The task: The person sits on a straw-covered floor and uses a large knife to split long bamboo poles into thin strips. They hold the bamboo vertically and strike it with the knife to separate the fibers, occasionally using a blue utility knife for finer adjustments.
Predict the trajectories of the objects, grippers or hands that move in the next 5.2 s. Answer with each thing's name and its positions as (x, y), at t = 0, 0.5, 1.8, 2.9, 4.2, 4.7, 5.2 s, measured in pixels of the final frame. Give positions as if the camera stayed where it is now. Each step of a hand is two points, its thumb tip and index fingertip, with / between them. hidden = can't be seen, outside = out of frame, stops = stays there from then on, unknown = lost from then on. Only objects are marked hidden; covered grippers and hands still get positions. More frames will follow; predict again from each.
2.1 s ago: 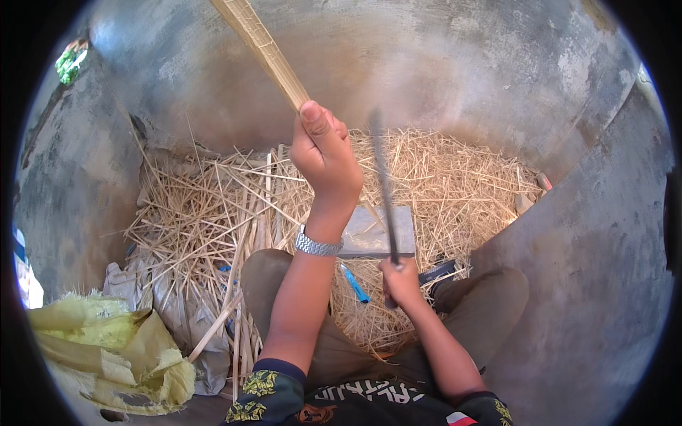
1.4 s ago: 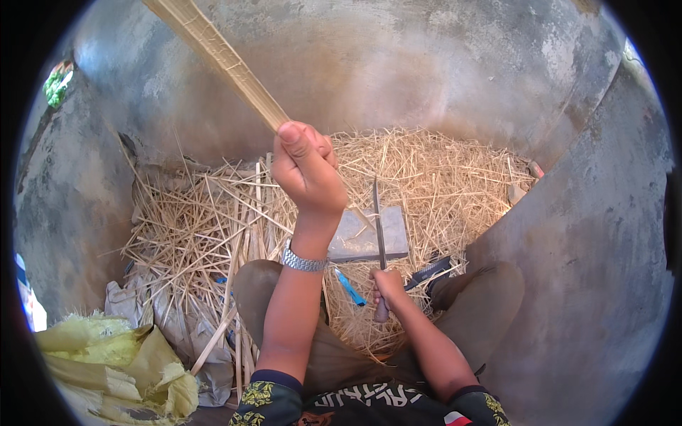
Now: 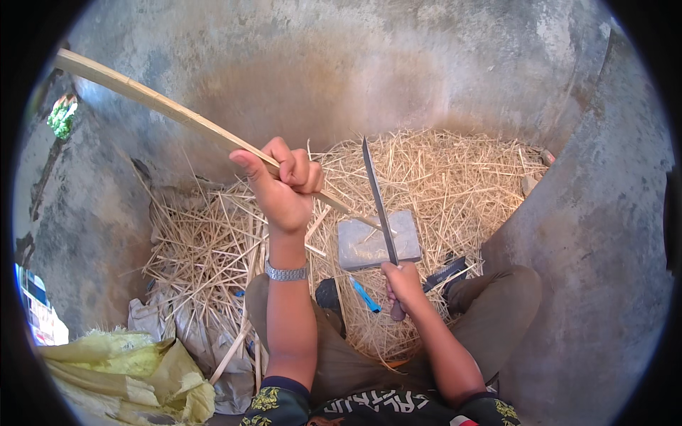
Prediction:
long flat bamboo strip: (265, 161) (271, 166) (277, 173) (240, 176) (253, 173) (451, 161) (465, 256)
large knife with wooden handle: (386, 229) (362, 233) (397, 258) (419, 255) (384, 250) (396, 246) (409, 243)
left hand: (223, 161)/(280, 175) (224, 161)/(282, 177) (234, 171)/(290, 181) (211, 180)/(256, 177) (235, 178)/(277, 173) (430, 174)/(430, 154) (502, 267)/(509, 248)
right hand: (383, 267)/(388, 280) (381, 269)/(385, 284) (376, 270)/(378, 280) (384, 270)/(388, 274) (394, 271)/(399, 273) (383, 283)/(395, 270) (376, 311)/(377, 302)

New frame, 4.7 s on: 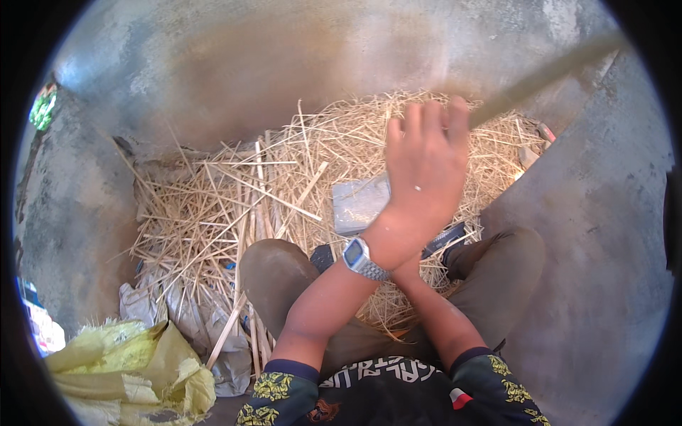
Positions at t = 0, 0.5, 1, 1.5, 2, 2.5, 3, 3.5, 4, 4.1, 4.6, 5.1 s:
long flat bamboo strip: (476, 116) (480, 220) (474, 251) (451, 185) (238, 87) (230, 89) (238, 126) (234, 133) (259, 202) (259, 205) (272, 222) (261, 199)
blue utility knife: (361, 261) (361, 261) (366, 260) (374, 246) (398, 211) (383, 184) (382, 194) (391, 199) (356, 213) (343, 214) (349, 229) (374, 218)
left hand: (452, 128)/(455, 106) (519, 234)/(528, 214) (507, 277)/(518, 262) (500, 195)/(518, 172) (247, 87)/(275, 97) (241, 81)/(268, 99) (247, 119)/(280, 132) (244, 128)/(273, 139) (232, 197)/(266, 200) (225, 209)/(267, 208) (217, 245)/(282, 224) (211, 217)/(267, 211)
right hand: (383, 249)/(395, 235) (374, 277)/(375, 268) (367, 267)/(375, 269) (369, 251)/(376, 255) (399, 225)/(402, 229) (396, 203)/(387, 204) (389, 205)/(374, 207) (383, 227)/(385, 187) (368, 223)/(370, 208) (353, 223)/(353, 218) (339, 233)/(346, 246) (356, 230)/(362, 233)

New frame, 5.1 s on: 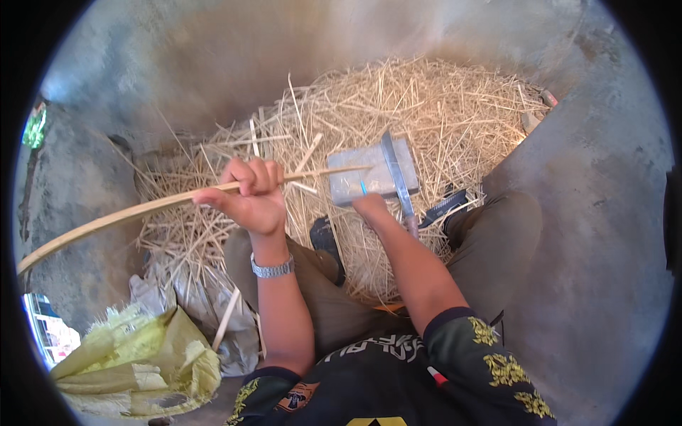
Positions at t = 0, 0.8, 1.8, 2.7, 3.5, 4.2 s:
long flat bamboo strip: (231, 186) (229, 236) (290, 209) (377, 207) (362, 205) (373, 207)
blue utility knife: (364, 190) (349, 175) (450, 110) (434, 95) (403, 115) (407, 106)
left hand: (184, 213)/(240, 197) (193, 259)/(249, 222) (209, 314)/(234, 245) (392, 172)/(398, 186) (367, 171)/(377, 188) (371, 178)/(380, 199)
right hand: (347, 203)/(354, 206) (343, 183)/(349, 195) (464, 68)/(407, 78) (420, 93)/(423, 93) (419, 114)/(419, 117) (415, 112)/(416, 116)

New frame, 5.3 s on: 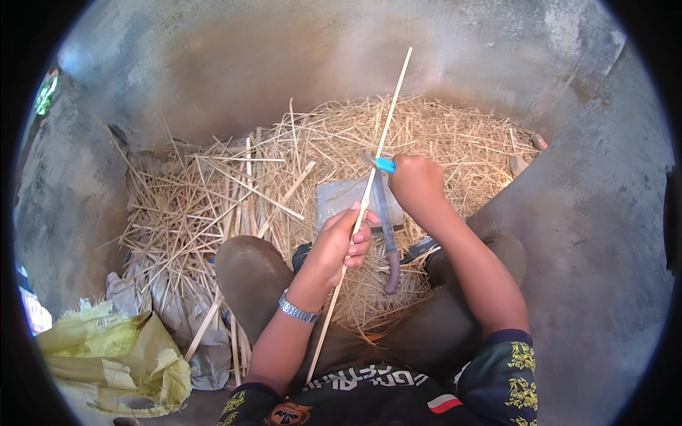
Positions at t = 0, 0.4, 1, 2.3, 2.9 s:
long flat bamboo strip: (356, 229) (353, 230) (382, 239) (345, 231) (353, 234)
blue utility knife: (388, 166) (387, 163) (450, 110) (374, 175) (385, 165)
left hand: (357, 204)/(374, 223) (354, 199)/(372, 222) (378, 220)/(387, 251) (352, 206)/(356, 229) (356, 211)/(361, 234)
right hand: (403, 168)/(404, 169) (405, 151)/(407, 152) (456, 127)/(456, 130) (396, 174)/(396, 177) (393, 169)/(394, 173)

